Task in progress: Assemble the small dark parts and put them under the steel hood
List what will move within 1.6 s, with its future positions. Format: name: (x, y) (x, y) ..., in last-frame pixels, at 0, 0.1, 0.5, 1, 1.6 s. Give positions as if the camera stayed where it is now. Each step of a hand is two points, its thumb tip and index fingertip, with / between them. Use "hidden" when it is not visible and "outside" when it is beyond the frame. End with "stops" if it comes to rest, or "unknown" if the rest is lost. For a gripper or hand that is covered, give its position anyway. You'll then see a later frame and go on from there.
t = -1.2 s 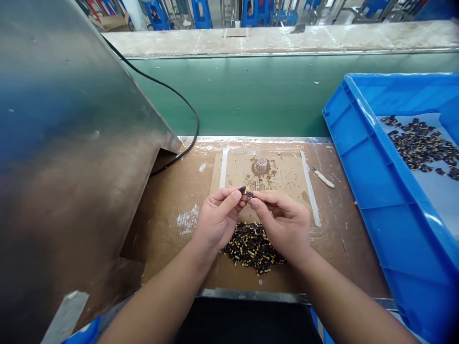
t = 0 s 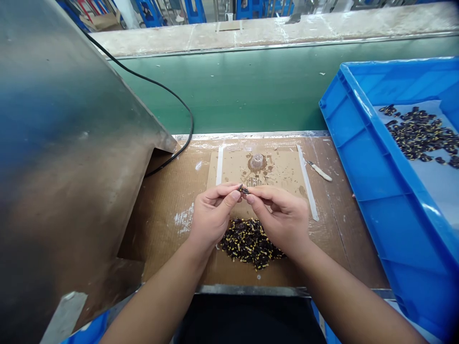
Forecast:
left hand: (240, 194)/(239, 190) (241, 194)/(239, 190) (241, 195)/(242, 191) (245, 199)/(247, 190) (244, 201)/(248, 195)
right hand: (251, 200)/(247, 191) (251, 200)/(247, 191) (252, 198)/(247, 193) (256, 197)/(251, 194) (253, 207)/(248, 204)

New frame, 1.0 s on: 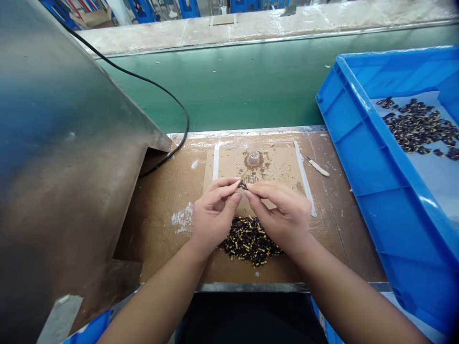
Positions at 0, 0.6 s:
right hand: (251, 195)/(246, 192) (248, 205)/(242, 202)

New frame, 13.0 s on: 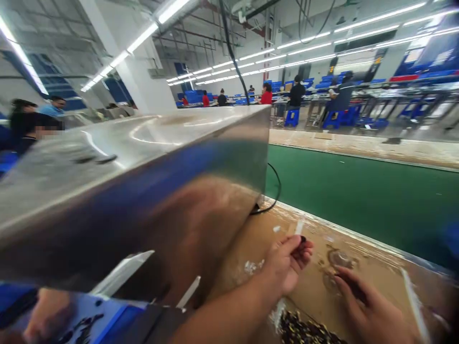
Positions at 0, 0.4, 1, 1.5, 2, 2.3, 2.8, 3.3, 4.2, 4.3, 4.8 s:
small dark oval plastic shell: (303, 239) (314, 249) (312, 251) (312, 253) (310, 252) (311, 252) (313, 253) (307, 248) (331, 271) (330, 270) (333, 275)
small dark part with yellow tip: hidden (343, 274) (359, 253) (351, 253) (347, 253) (346, 254) (353, 256) (355, 259) (341, 282) stops
left hand: (305, 238)/(304, 242) (313, 246)/(312, 250) (317, 256)/(314, 252) (317, 257)/(316, 253) (311, 253)/(315, 251) (311, 253)/(315, 251) (314, 255)/(316, 251) (307, 248)/(309, 246) (333, 275)/(328, 271) (332, 275)/(327, 270) (335, 279)/(331, 272)
right hand: (336, 279)/(334, 269) (349, 277)/(346, 266) (363, 256)/(357, 248) (358, 258)/(350, 250) (355, 258)/(346, 250) (354, 258)/(346, 250) (360, 259)/(357, 252) (362, 262)/(361, 257) (345, 296)/(345, 283) stops

